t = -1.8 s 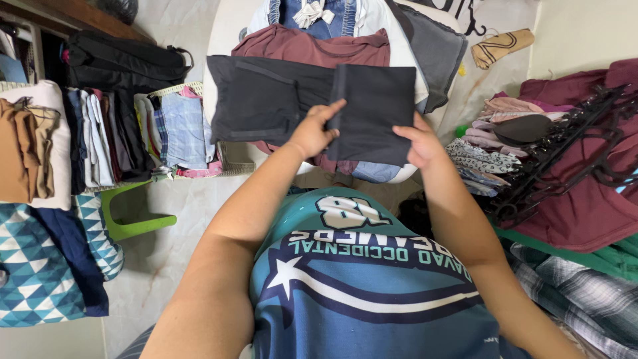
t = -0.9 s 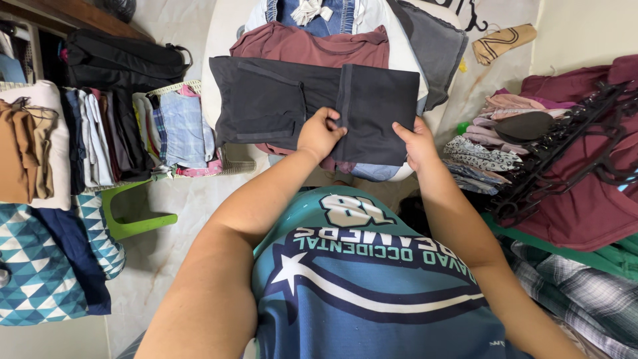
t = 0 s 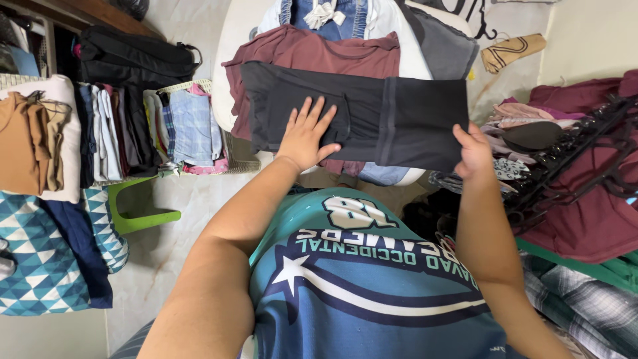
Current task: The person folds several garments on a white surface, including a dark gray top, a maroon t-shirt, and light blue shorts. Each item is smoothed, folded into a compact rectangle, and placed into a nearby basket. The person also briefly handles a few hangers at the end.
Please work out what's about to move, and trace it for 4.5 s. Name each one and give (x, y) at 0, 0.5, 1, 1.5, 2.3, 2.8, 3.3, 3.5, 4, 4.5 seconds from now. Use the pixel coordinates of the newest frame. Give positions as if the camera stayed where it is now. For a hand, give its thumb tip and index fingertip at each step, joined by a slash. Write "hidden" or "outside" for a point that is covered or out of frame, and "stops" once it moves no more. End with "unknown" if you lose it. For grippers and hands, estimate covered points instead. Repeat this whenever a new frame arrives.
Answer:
dark gray top: (354, 117) (331, 118) (296, 112) (282, 121) (304, 123) (243, 114) (167, 125) (122, 145) (53, 180) outside
left hand: (339, 149)/(334, 107) (246, 94)/(269, 88) (268, 103)/(272, 102) (276, 99)/(278, 97) (297, 162)/(307, 110) (252, 108)/(266, 106) (108, 147)/(143, 123) (75, 159)/(110, 142) (58, 203)/(47, 175) outside
right hand: (455, 125)/(452, 114) (398, 124)/(402, 74) (274, 159)/(260, 137) (299, 155)/(305, 122) (347, 117)/(356, 109) (274, 132)/(259, 87) (283, 83)/(253, 108) (221, 74)/(189, 103) (142, 152)/(123, 123) outside

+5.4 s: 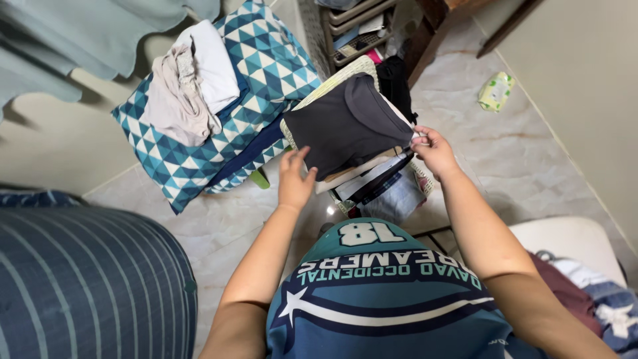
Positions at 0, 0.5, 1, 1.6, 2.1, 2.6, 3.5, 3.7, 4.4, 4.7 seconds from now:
dark gray top: (345, 124) (323, 115) stops
maroon t-shirt: (568, 297) (568, 297) (550, 306) outside hidden outside outside outside outside outside
left hand: (314, 173)/(307, 152) (354, 188)/(362, 181) (399, 224)/(407, 219) outside outside outside (433, 256)/(434, 246) (445, 252)/(447, 245) (433, 235)/(443, 232) (439, 261)/(442, 247)
right hand: (414, 149)/(414, 130) (430, 216)/(435, 204) (510, 323)/(542, 348) outside/(515, 357) outside/(490, 344) outside outside outside outside outside

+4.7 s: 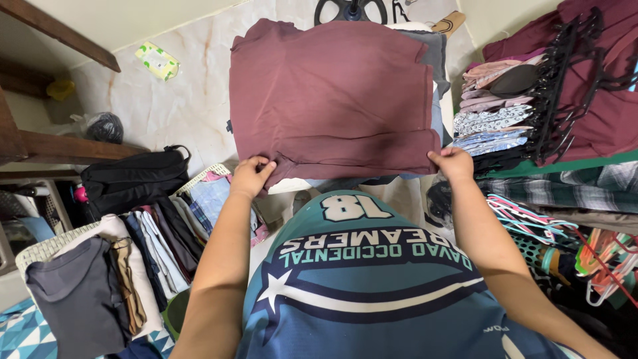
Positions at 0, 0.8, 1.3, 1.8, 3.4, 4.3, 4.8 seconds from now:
maroon t-shirt: (334, 102) (339, 99) (336, 96) (332, 87) (326, 93) outside (317, 31)
left hand: (275, 168)/(265, 160) (295, 168)/(285, 167) (274, 164)/(276, 157) (266, 153)/(258, 141) (253, 197)/(244, 184) outside (85, 15)/(88, 23)
right hand: (431, 155)/(442, 156) (468, 145)/(475, 134) (455, 156)/(455, 146) (476, 125)/(477, 129) (480, 122)/(476, 119) outside outside

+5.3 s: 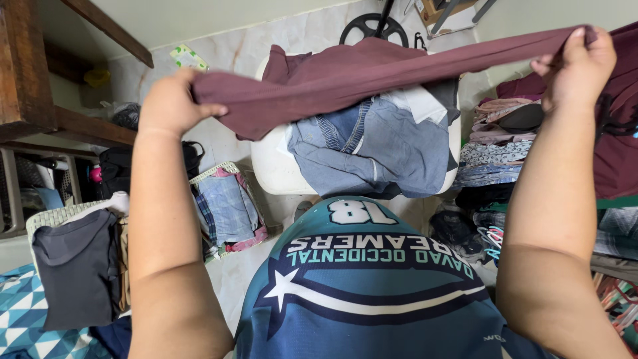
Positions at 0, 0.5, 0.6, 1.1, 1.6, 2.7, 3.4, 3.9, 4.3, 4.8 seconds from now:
maroon t-shirt: (364, 75) (353, 113) (355, 115) outside (364, 68) (375, 119) (361, 94) (355, 105) (349, 103) (353, 95)
left hand: (218, 111)/(199, 90) (253, 196)/(249, 183) (249, 202)/(244, 193) outside (219, 143)/(206, 134) (247, 179)/(250, 173) (224, 118)/(227, 120) (219, 136)/(227, 137) (222, 163)/(228, 166) (194, 130)/(195, 137)
right hand: (580, 30)/(570, 29) (465, 167)/(467, 160) (459, 179)/(463, 164) outside (542, 125)/(536, 106) (491, 189)/(489, 175) (474, 104)/(475, 100) (482, 117)/(475, 113) (488, 120)/(484, 119) (502, 97)/(502, 98)

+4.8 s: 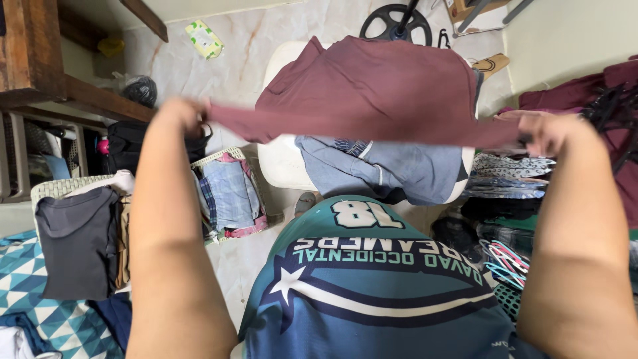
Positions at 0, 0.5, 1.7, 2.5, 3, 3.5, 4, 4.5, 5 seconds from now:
maroon t-shirt: (371, 95) (365, 7) (377, 113) (377, 105) (364, 105) (365, 111) (365, 115) (361, 112) (352, 118)
right hand: (527, 116)/(527, 117) outside (498, 159)/(502, 165) (510, 141)/(516, 124) (474, 155)/(477, 157) (493, 154)/(489, 154) (493, 169)/(494, 168) (475, 141)/(483, 129) (310, 144)/(305, 132)

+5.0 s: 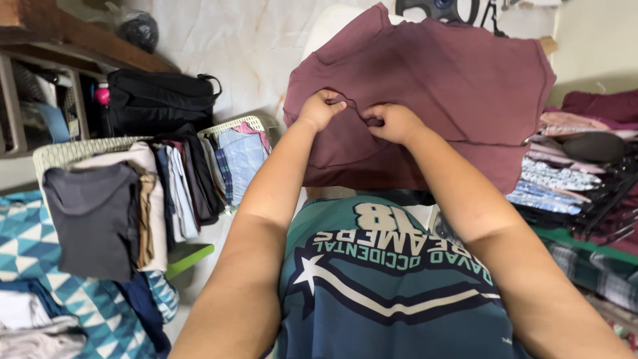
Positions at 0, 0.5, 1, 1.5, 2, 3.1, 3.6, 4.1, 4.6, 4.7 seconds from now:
maroon t-shirt: (414, 100) (416, 107) (413, 104) (413, 103) (408, 106) (426, 112) (426, 96) (417, 80) (405, 99) (408, 103)
left hand: (344, 104)/(337, 94) (341, 109)/(338, 104) (337, 107)/(332, 103) (329, 112)/(332, 98) (332, 180)/(340, 177) (332, 145)/(334, 141) (342, 141)/(327, 132) (317, 118)/(306, 109) (307, 49)/(300, 40) (313, 42)/(306, 33)
right hand: (373, 130)/(369, 114) (395, 125)/(397, 117) (397, 129)/(402, 119) (399, 124)/(401, 108) (408, 162)/(405, 157) (424, 165)/(422, 159) (427, 166)/(425, 144) (457, 137)/(462, 114) (431, 103)/(435, 71) (424, 111)/(428, 79)

